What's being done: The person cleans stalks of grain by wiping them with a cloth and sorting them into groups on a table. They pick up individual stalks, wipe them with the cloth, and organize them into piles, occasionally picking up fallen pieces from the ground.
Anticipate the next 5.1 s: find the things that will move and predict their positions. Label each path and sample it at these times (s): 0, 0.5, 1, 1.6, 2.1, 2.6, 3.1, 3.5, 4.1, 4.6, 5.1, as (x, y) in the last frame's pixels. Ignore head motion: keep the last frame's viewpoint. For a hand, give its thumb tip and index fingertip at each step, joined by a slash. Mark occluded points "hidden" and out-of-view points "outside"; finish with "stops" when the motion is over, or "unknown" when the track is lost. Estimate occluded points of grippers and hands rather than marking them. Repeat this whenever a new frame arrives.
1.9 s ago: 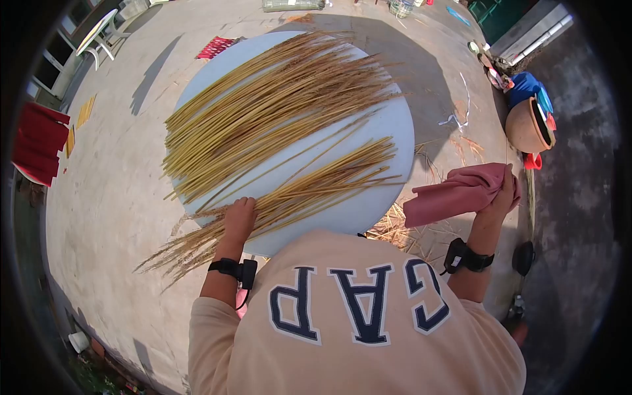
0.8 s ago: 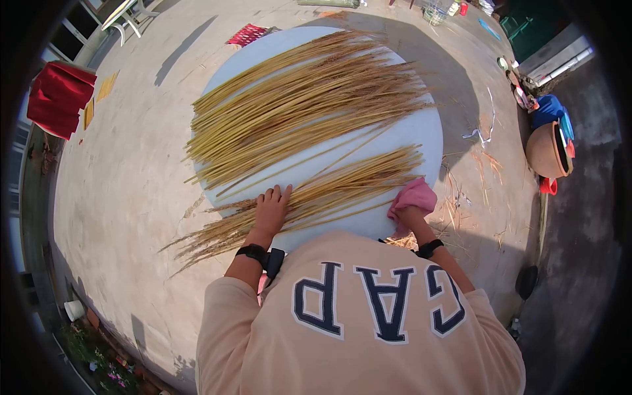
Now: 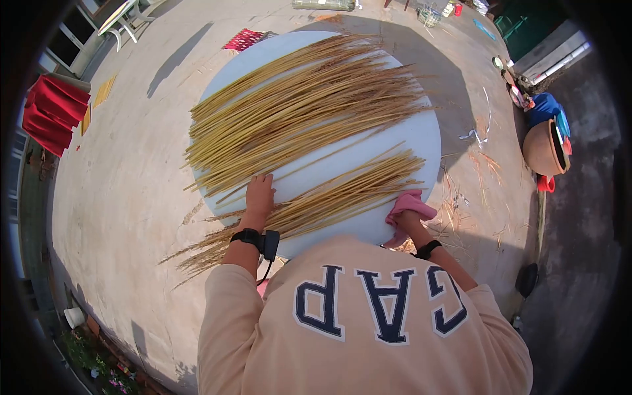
pink cloth: (410, 209) (411, 206) (411, 207) (411, 216) (472, 204) (497, 207) (573, 197) (482, 190) (472, 221) (474, 181) (464, 169)
small bunch of grain stalks: (311, 163) (314, 165) (314, 147) (321, 113) (462, 155) (466, 193) (369, 17) (555, 167) (263, 144) (232, 165) (425, 94)
left hand: (275, 188)/(272, 175) (267, 180)/(265, 167) (268, 168)/(265, 164) (263, 150)/(265, 160) (387, 163)/(373, 164) (435, 203)/(421, 196) (311, 130)/(307, 138) (476, 209)/(480, 195) (391, 202)/(402, 182) (215, 173)/(207, 174) (368, 162)/(369, 174)
right hand: (391, 212)/(395, 209) (390, 216)/(395, 209) (390, 216)/(395, 206) (414, 206)/(414, 200) (501, 212)/(487, 184) (565, 196)/(553, 185) (597, 212)/(593, 193) (535, 179)/(535, 170) (432, 200)/(431, 179) (481, 164)/(482, 156) (474, 179)/(460, 171)

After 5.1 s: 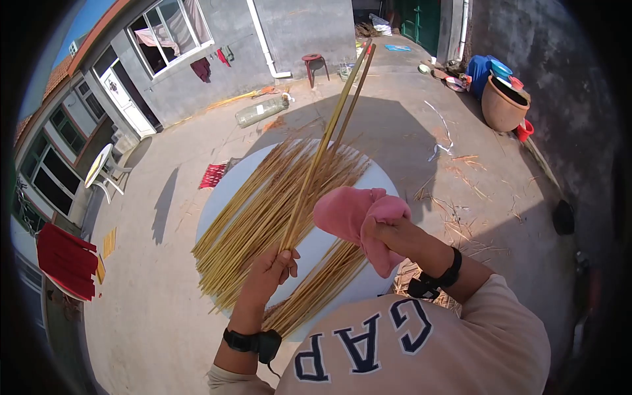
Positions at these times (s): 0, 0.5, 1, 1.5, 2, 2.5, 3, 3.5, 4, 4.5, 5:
pink cloth: (357, 217) (425, 201) (411, 218) (375, 230) (443, 192) (412, 251) (393, 266) (393, 260) stops
small bunch of grain stalks: (311, 183) (371, 232) (337, 198) (382, 203) (306, 260) (311, 280) hidden hidden hidden hidden hidden
small bunch of grain stalks: hidden hidden hidden hidden hidden hidden hidden hidden (279, 254) (284, 250) (283, 241)
left hand: (289, 251)/(297, 257) (309, 277)/(303, 282) (302, 248)/(299, 245) (341, 262)/(345, 264) (265, 296)/(263, 298) (288, 297)/(281, 296) (302, 301)/(290, 286) (308, 302)/(299, 289) (260, 285)/(254, 276) (261, 276)/(260, 271) (257, 272)/(254, 271)
right hand: (365, 219)/(361, 219) (460, 142)/(456, 143) (390, 203)/(385, 205) (375, 204)/(375, 198) (490, 151)/(485, 150) (408, 226)/(412, 216) (380, 278)/(380, 271) (382, 277)/(384, 272) (383, 275)/(384, 268) (380, 276)/(384, 265) (384, 285)/(383, 279)

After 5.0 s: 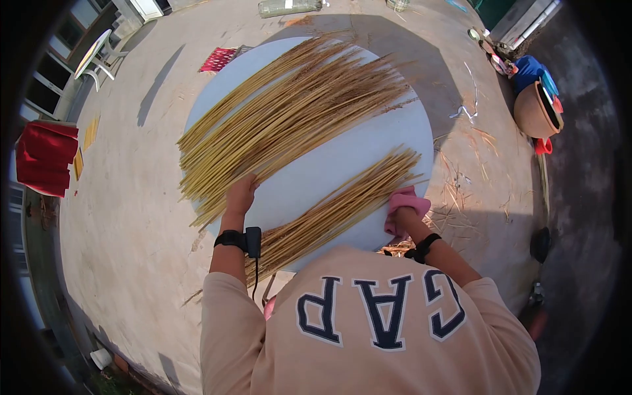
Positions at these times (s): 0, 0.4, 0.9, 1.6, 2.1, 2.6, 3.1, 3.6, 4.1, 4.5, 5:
pink cloth: (406, 206) (406, 206) (472, 221) (509, 177) (494, 164) (599, 164) (509, 123) (541, 101) (402, 164) (406, 157) (501, 115)
small bunch of grain stalks: (301, 148) (313, 130) (398, 73) (529, 147) (538, 102) outside (413, 129) (294, 80) (450, 95) (436, 106) (407, 150)
left hand: (257, 180)/(254, 177) (260, 173)/(256, 177) (294, 148)/(285, 157) (404, 202)/(390, 199) (411, 182)/(400, 172) (512, 174)/(579, 147) (333, 152)/(319, 144) (241, 155)/(236, 160) (411, 154)/(407, 161) (375, 168)/(370, 162) (300, 215)/(290, 209)
right hand: (388, 228)/(388, 221) (387, 215)/(391, 205) (504, 208)/(500, 194) (561, 139)/(554, 135) (533, 149)/(515, 120) (575, 145)/(573, 134) (490, 132)/(484, 124) (561, 80)/(553, 72) (455, 91)/(442, 87) (420, 117)/(413, 114) (549, 90)/(540, 86)

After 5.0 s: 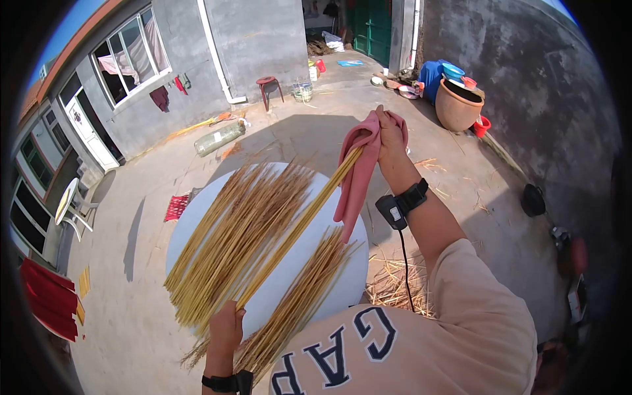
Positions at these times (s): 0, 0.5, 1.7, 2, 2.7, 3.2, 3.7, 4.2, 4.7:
pink cloth: (365, 158) (365, 149) (384, 189) (410, 200) (361, 275) (360, 270) (362, 269) (376, 265) (351, 199)
small bunch of grain stalks: (291, 237) (234, 184) (286, 278) (262, 298) (275, 306) hidden hidden hidden hidden
small bunch of grain stalks: hidden hidden hidden hidden (252, 278) (252, 278) (258, 285) (250, 280) (350, 174)
left hand: (244, 307)/(237, 305) (222, 281)/(228, 289) (239, 327)/(232, 327) (245, 330)/(239, 333) (255, 331)/(253, 326) (232, 322)/(221, 312) (233, 315)/(230, 311) (230, 306)/(226, 302) (299, 230)/(295, 232)
right hand: (390, 102)/(383, 107) (406, 123)/(371, 121) (408, 134)/(404, 142) (415, 161)/(415, 162) (351, 294)/(354, 286) (354, 292)/(356, 284) (356, 292)/(357, 283) (365, 266)/(363, 264) (351, 205)/(347, 190)

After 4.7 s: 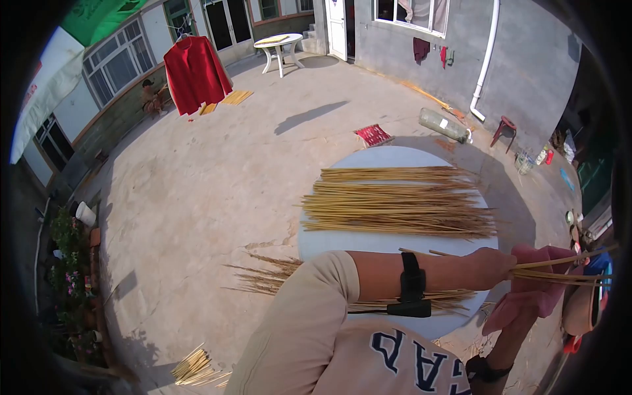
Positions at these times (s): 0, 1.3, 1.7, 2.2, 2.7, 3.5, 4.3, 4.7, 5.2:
pink cloth: (533, 286) (558, 284) (574, 267) (512, 302) (540, 301) (501, 273) (560, 302) (489, 268) (535, 333)
small bunch of grain stalks: (533, 270) (537, 279) (538, 145) (377, 237) (421, 176) (519, 246) (418, 222) (452, 282) (390, 260)
left hand: (506, 270)/(501, 267) (511, 287)/(523, 277) (530, 311)/(552, 291) (439, 272)/(441, 262) (404, 181)/(395, 188) (470, 273)/(460, 275) (361, 250)/(355, 255) (439, 281)/(444, 274) (345, 262)/(341, 261)
right hand: (532, 290)/(534, 278) (581, 272)/(599, 266) (535, 265)/(549, 242) (484, 291)/(491, 267) (577, 290)/(573, 279) (519, 254)/(515, 250) (577, 293)/(573, 288) (541, 264)/(536, 262) (574, 319)/(569, 314)

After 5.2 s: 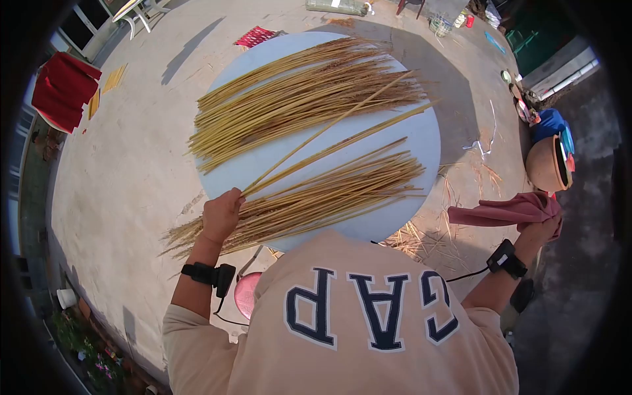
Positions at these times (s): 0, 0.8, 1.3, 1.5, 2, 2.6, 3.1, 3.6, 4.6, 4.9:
pink cloth: (513, 212) (416, 228) (394, 216) (394, 217) (395, 216) (392, 217) (436, 244) (477, 189) (543, 213) (463, 219)
small bunch of grain stalks: (301, 166) (315, 179) (310, 184) hidden hidden hidden hidden hidden hidden hidden
small bunch of grain stalks: hidden hidden hidden hidden (304, 131) (320, 117) (379, 111) (523, 182) (542, 105) (394, 176)
left hand: (244, 197)/(239, 198) (270, 204)/(265, 197) (292, 198)/(290, 183) (273, 175)/(271, 158) (258, 146)/(258, 140) (263, 140)/(258, 139) (313, 150)/(308, 161) (451, 191)/(437, 190) (462, 196)/(488, 180) (393, 181)/(407, 167)
right hand: (560, 201)/(550, 191) (412, 217)/(418, 207) (376, 232)/(380, 225) (375, 230)/(381, 227) (380, 233)/(382, 223) (379, 236)/(380, 226) (457, 229)/(453, 222) (501, 177)/(495, 174) (523, 198)/(522, 193) (440, 203)/(439, 196)

